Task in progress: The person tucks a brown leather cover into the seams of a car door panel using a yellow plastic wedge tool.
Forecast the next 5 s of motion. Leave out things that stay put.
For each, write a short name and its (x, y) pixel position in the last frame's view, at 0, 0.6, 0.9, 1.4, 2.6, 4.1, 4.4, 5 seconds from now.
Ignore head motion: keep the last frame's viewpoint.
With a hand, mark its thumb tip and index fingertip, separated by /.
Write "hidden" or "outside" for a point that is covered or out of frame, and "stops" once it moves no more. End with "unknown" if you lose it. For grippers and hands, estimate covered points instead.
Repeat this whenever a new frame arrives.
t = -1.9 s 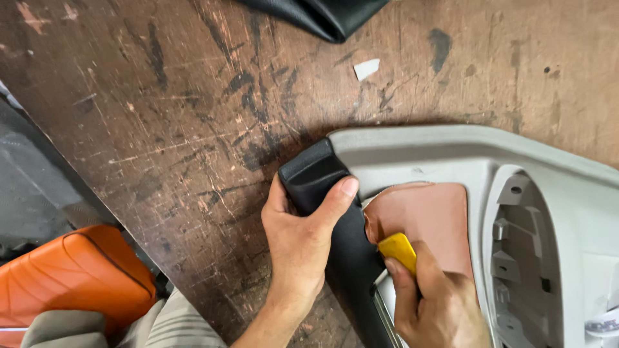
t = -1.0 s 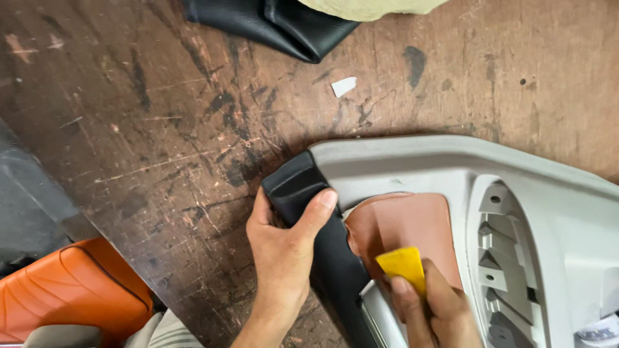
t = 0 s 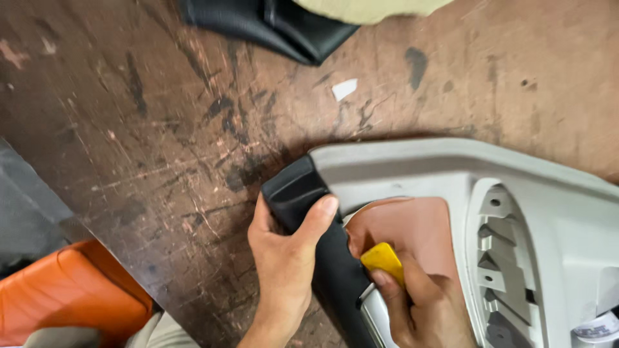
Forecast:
yellow plastic wedge tool: (384, 263) (374, 239) (383, 245) (383, 243) (380, 256) (374, 253) (364, 251) outside
right hand: (380, 268)/(384, 245) (377, 255)/(381, 237) (375, 259)/(386, 233) (374, 257)/(386, 232) (374, 261)/(386, 240) (387, 271)/(392, 259) (390, 272)/(394, 267) outside

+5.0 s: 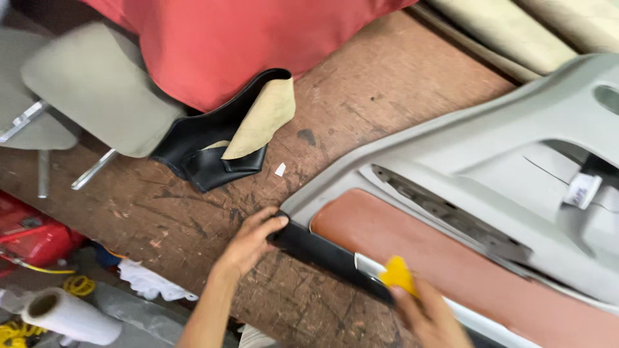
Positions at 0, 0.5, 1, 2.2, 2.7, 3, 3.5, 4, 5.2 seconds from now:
yellow plastic wedge tool: (398, 276) (322, 238) (317, 219) (313, 222) (313, 216) (314, 224) (317, 235) (310, 223) (314, 228)
left hand: (286, 216)/(290, 214) (298, 217)/(283, 205) (296, 209)/(285, 189) (291, 215)/(288, 202) (289, 214)/(281, 200) (292, 213)/(286, 191) (298, 181)/(289, 184) (292, 176)/(285, 182) (290, 173)/(284, 183)
right hand: (398, 291)/(406, 273) (320, 247)/(317, 251) (311, 227)/(310, 233) (304, 229)/(311, 237) (305, 227)/(308, 232) (304, 233)/(302, 238) (316, 241)/(319, 240) (307, 227)/(309, 228) (309, 234)/(309, 240)

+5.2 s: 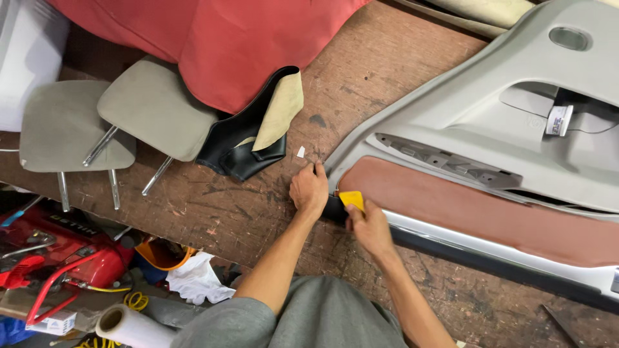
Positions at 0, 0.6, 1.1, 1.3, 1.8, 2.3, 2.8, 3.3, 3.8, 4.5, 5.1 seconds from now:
yellow plastic wedge tool: (352, 200) (346, 191) (341, 192) (342, 192) (368, 204) (346, 189) (345, 186) (349, 195) (368, 198) (349, 186) (350, 190)
left hand: (319, 161)/(317, 172) (316, 163)/(317, 174) (313, 168)/(313, 177) (315, 166)/(314, 178) (315, 166)/(313, 179) (316, 166)/(314, 171) (316, 166)/(314, 173) (328, 155)/(321, 163) (337, 152)/(328, 164) (339, 153)/(327, 161) (341, 154)/(330, 166)
right hand: (350, 205)/(351, 211) (349, 197)/(350, 195) (338, 197)/(343, 200) (341, 197)/(344, 202) (365, 209)/(365, 219) (347, 193)/(351, 203) (344, 190)/(345, 196) (356, 193)/(345, 207) (368, 202)/(362, 212) (347, 191)/(351, 199) (346, 194)/(342, 201)

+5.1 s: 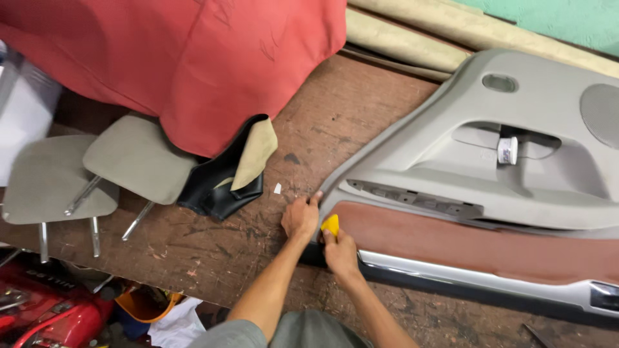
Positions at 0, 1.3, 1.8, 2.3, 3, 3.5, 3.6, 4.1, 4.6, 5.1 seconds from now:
yellow plastic wedge tool: (331, 225) (327, 221) (331, 223) (329, 218) (328, 217) (331, 214) (330, 213) (330, 210) (338, 222) (324, 222)
left hand: (319, 192)/(311, 203) (312, 188)/(309, 197) (311, 188)/(307, 198) (308, 188)/(306, 199) (307, 189)/(306, 200) (306, 189)/(304, 199) stops
right hand: (327, 230)/(325, 237) (320, 225)/(323, 227) (326, 226)/(325, 229) (322, 222)/(325, 225) (324, 222)/(322, 228) (324, 216)/(322, 223) (324, 214)/(323, 222) (322, 213)/(320, 222) (331, 223)/(329, 233) (322, 226)/(321, 237)

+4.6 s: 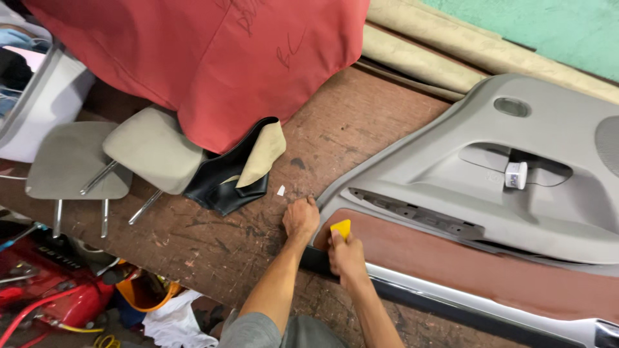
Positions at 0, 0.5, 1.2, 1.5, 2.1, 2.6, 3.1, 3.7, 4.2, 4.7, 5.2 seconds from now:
yellow plastic wedge tool: (340, 229) (327, 228) (325, 224) (325, 227) (329, 233) (325, 235) (324, 232) (350, 229) (334, 242) (327, 231) (323, 227)
right hand: (334, 229)/(331, 239) (325, 231)/(323, 242) (323, 235)/(324, 245) (323, 233)/(323, 245) (331, 232)/(334, 247) (327, 235)/(329, 246) (324, 233)/(325, 248) (357, 235)/(358, 245) (338, 246)/(333, 260) (328, 230)/(331, 245) (322, 226)/(322, 240)

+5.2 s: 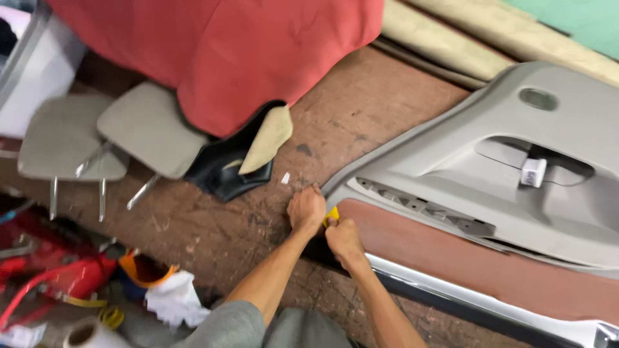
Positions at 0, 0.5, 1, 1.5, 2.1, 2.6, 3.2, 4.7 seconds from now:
yellow plastic wedge tool: (332, 217) (339, 229) (450, 345) (429, 344) (409, 329) outside outside outside
left hand: (315, 185)/(313, 197) (319, 190)/(315, 202) (347, 245)/(348, 222) (384, 298)/(388, 264) (408, 305)/(435, 276) (387, 282)/(414, 261) outside/(501, 319) (587, 322)/(581, 298)
right hand: (331, 215)/(329, 230) (338, 230)/(341, 247) outside outside (411, 344)/(412, 342) outside outside outside

